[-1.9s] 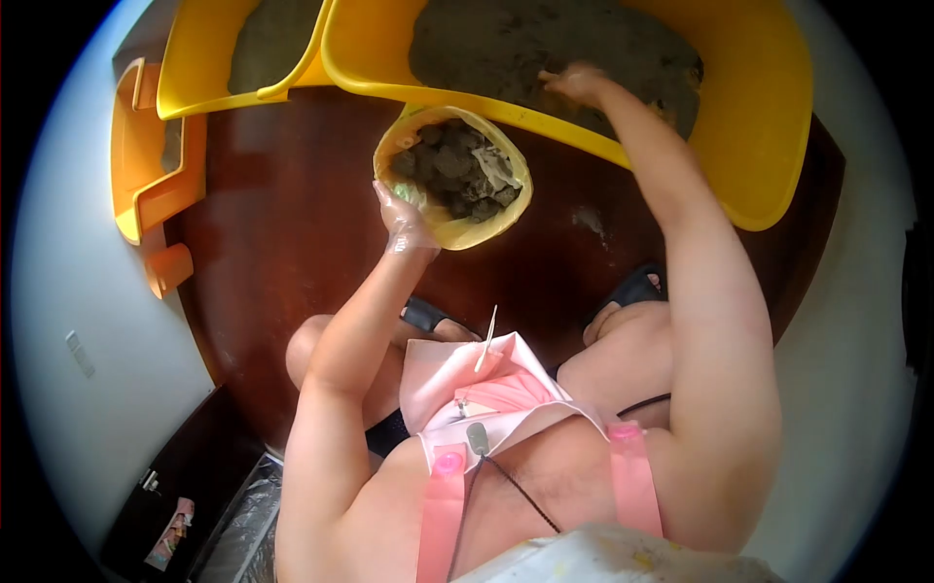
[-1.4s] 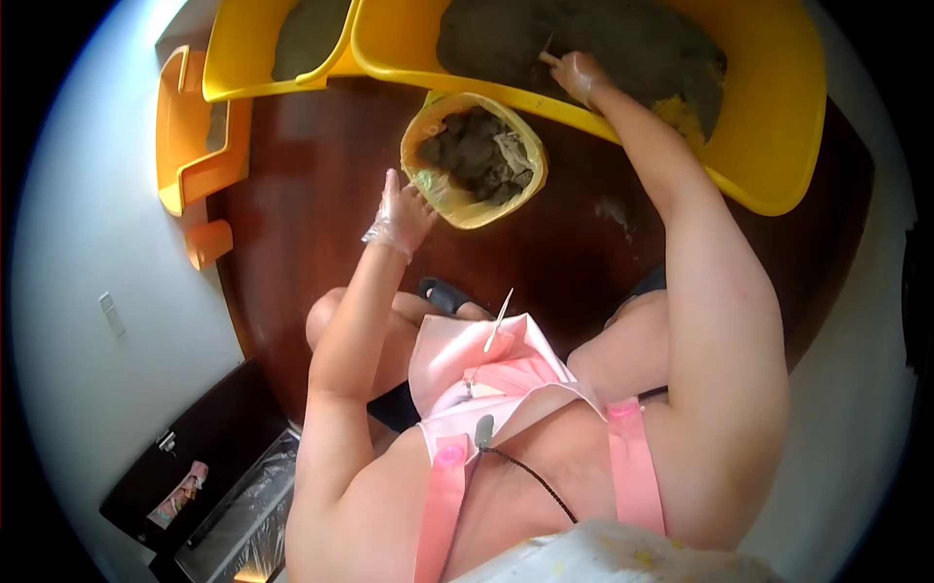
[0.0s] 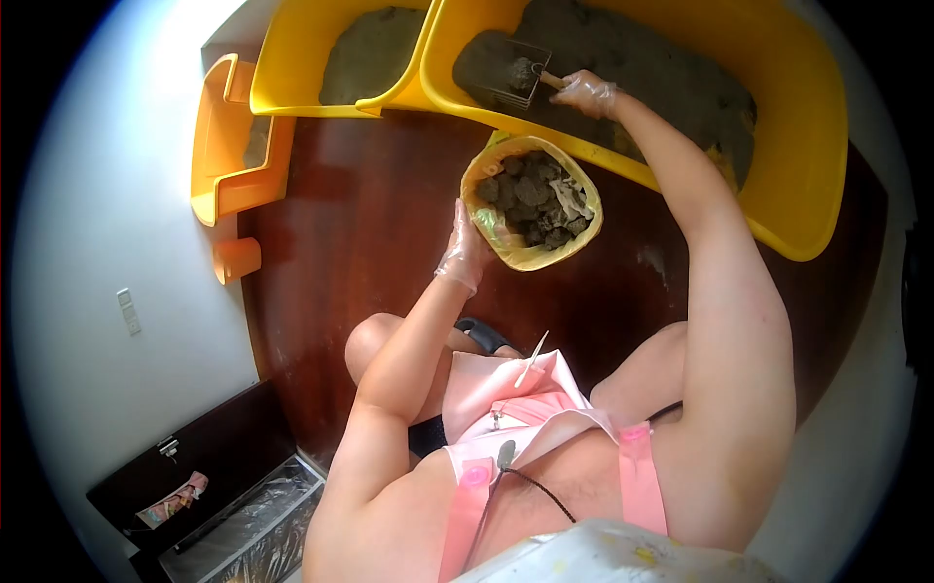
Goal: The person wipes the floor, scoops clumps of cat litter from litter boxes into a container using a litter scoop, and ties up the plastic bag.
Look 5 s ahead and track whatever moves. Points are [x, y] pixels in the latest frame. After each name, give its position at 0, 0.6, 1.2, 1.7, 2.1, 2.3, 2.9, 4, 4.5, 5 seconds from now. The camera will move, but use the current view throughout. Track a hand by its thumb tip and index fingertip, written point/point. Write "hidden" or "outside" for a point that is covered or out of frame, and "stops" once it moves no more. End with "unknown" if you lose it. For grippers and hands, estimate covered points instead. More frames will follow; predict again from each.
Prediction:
metal litter scoop with wooden handle: [514, 70] [546, 66] [563, 102] [558, 166] [592, 152] [606, 126] [515, 73] [567, 32] [552, 17] outside
small bin lined with a yellow-green bag: [531, 201] [532, 202] [551, 212] [552, 186] stops
left hand: [457, 198]/[495, 207] [468, 211]/[492, 214] [511, 239]/[551, 246] [502, 241]/[536, 256] [444, 279]/[476, 305] [362, 214]/[404, 236] [300, 70]/[313, 66] [430, 79]/[417, 81] [422, 79]/[412, 80] [365, 130]/[376, 105]
right hand: [550, 102]/[558, 99] [582, 94]/[592, 90] [635, 117]/[673, 118] [606, 228]/[607, 214] [646, 223]/[655, 233] [655, 198]/[663, 217] [521, 78]/[548, 129] [557, 33]/[575, 34] [538, 36]/[550, 41] [526, 23]/[538, 32]

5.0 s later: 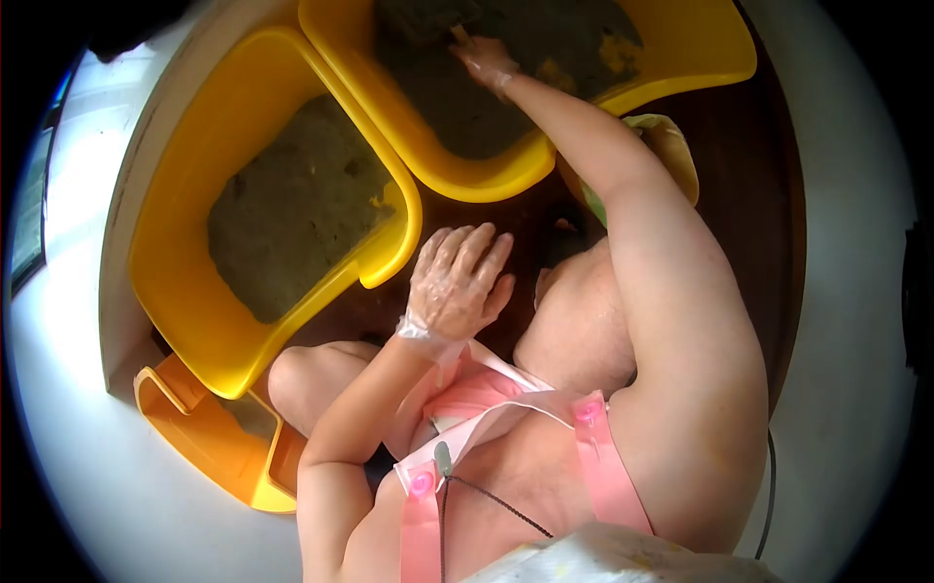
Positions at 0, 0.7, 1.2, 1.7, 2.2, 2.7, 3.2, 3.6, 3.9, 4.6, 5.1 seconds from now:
metal litter scoop with wooden handle: [432, 16] [453, 13] [437, 32] [612, 89] [677, 205] [705, 125] [473, 112] [410, 81] [412, 56] [425, 21] outside
left hand: [501, 275]/[509, 238] [475, 284]/[482, 258] [477, 266]/[481, 233] [482, 266]/[472, 212] unknown
right hand: [450, 49]/[458, 53] [478, 47]/[491, 48] [468, 58]/[484, 58] [675, 150]/[684, 171] [710, 265]/[705, 251] [745, 147]/[768, 148] [501, 104]/[526, 121] [419, 91]/[427, 106] [420, 68]/[426, 81] [441, 51]/[456, 67] [467, 35]/[479, 40]

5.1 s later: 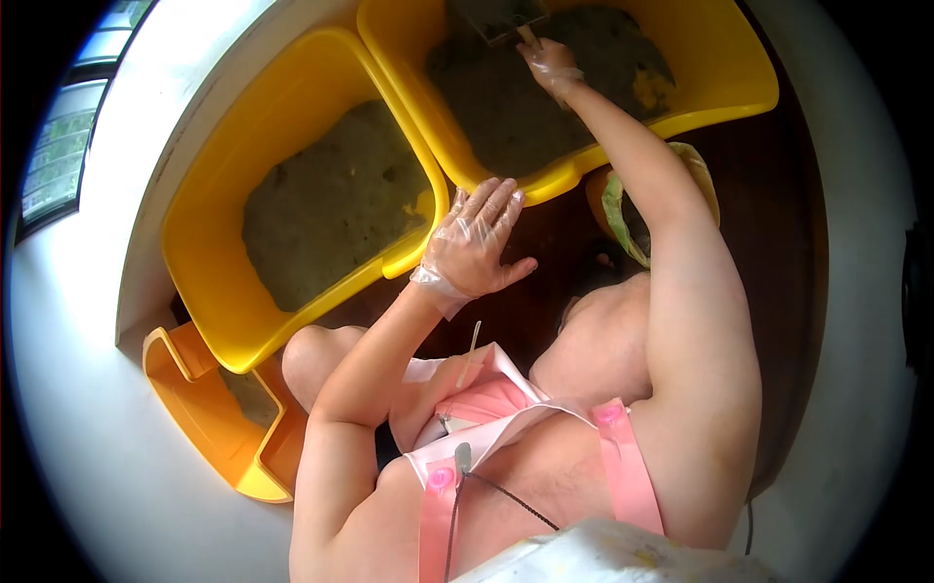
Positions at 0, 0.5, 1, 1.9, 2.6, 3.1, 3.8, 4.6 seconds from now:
metal litter scoop with wooden handle: [504, 13] [497, 70] [467, 57] [486, 23] [503, 19] [559, 6] [703, 198] [588, 106]
right hand: [518, 46]/[529, 53] [515, 88]/[534, 102] [474, 72]/[487, 82] [501, 61]/[510, 71] [519, 53]/[532, 60] [604, 44]/[617, 66] [732, 254]/[733, 252] [619, 103]/[640, 103]

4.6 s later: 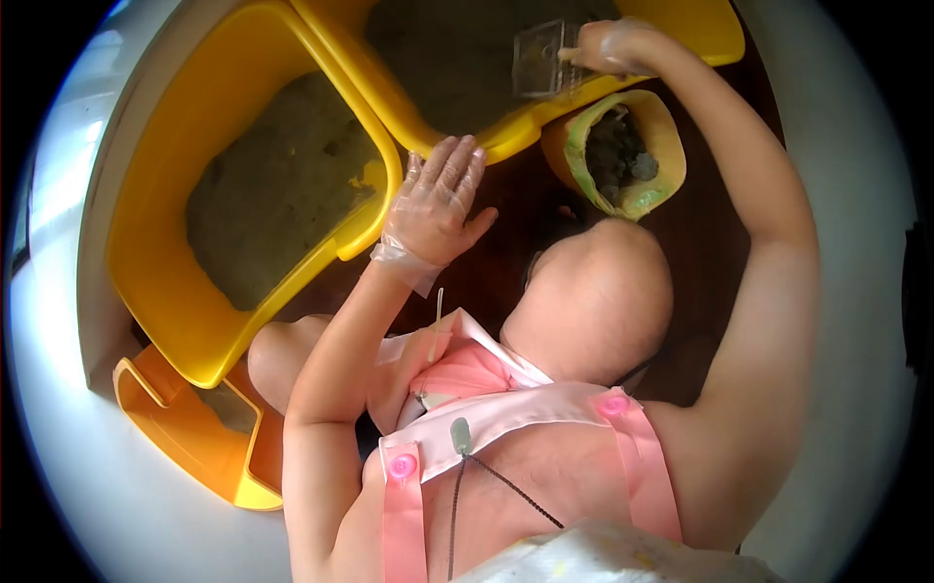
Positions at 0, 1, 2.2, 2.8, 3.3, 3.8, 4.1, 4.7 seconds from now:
metal litter scoop with wooden handle: [544, 58] [452, 95] [413, 34] [412, 7] outside outside outside [416, 39]
right hand: [578, 54]/[599, 53] [521, 70]/[510, 77] [424, 47]/[439, 58] [421, 25]/[429, 34] [427, 16]/[441, 16] [416, 31]/[431, 32] [434, 17]/[447, 20] [429, 53]/[441, 62]

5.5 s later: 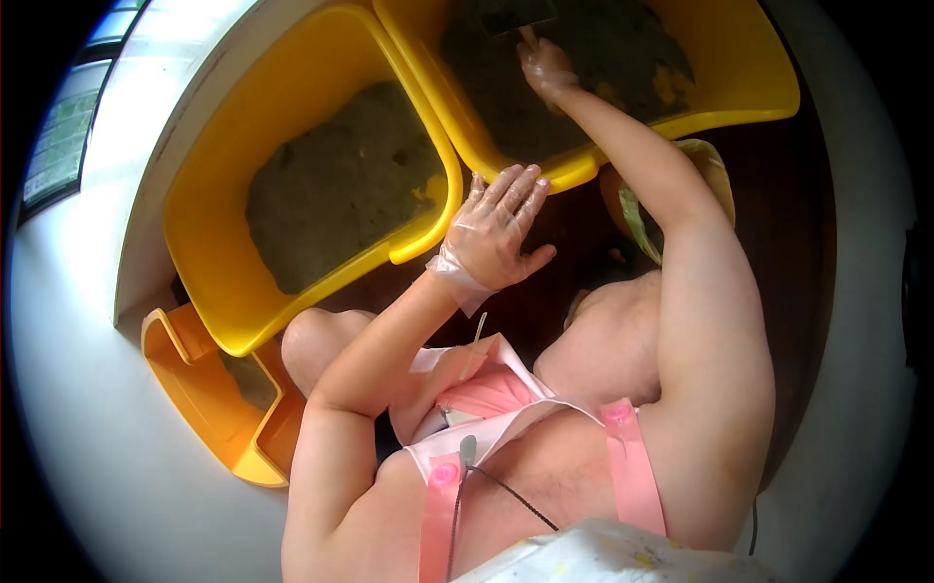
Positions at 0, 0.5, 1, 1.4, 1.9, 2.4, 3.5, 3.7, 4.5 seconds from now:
metal litter scoop with wooden handle: [515, 15] [502, 19] [720, 156] [729, 203] [679, 100] [569, 89] outside outside [629, 62]
right hand: [515, 46]/[526, 52] [524, 51]/[538, 64] [757, 215]/[758, 238] [738, 271]/[735, 252] [709, 127]/[724, 153] [569, 99]/[569, 107] [596, 26]/[601, 29] [579, 28]/[585, 31] [634, 61]/[645, 76]

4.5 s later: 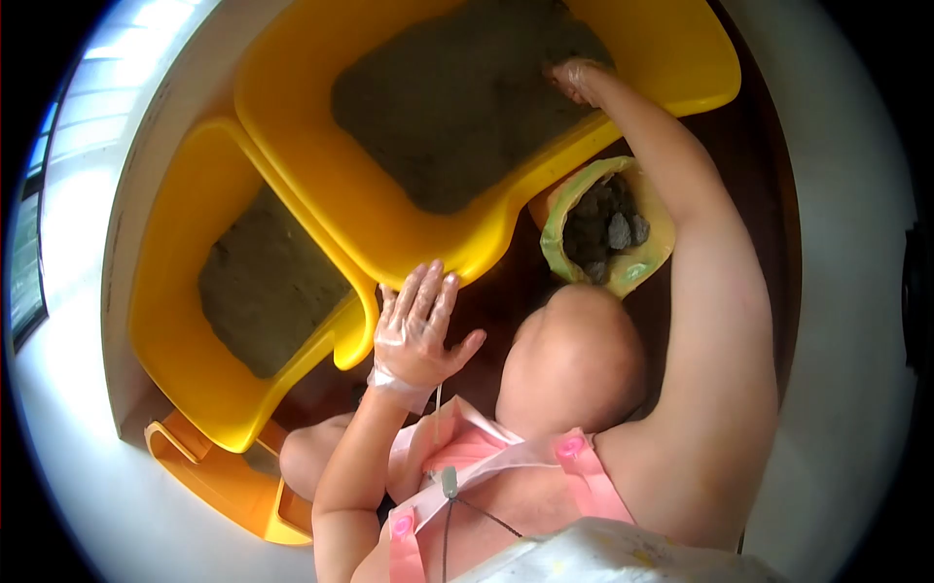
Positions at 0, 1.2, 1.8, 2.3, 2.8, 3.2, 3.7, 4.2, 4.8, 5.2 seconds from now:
metal litter scoop with wooden handle: [536, 70] outside [396, 69] [418, 104] [646, 216] [654, 254] [420, 165] [444, 177] [461, 186] [409, 131]
left hand: [473, 331]/[453, 277] [473, 340]/[455, 283] [457, 343]/[446, 291] stops
right hand: [541, 68]/[556, 82] [486, 27]/[501, 28] [438, 99]/[458, 101] [479, 138]/[503, 142] [692, 269]/[698, 280] [692, 300]/[689, 292] [453, 164]/[487, 147] [500, 71]/[502, 58] [482, 193]/[504, 187] [411, 137]/[422, 140]

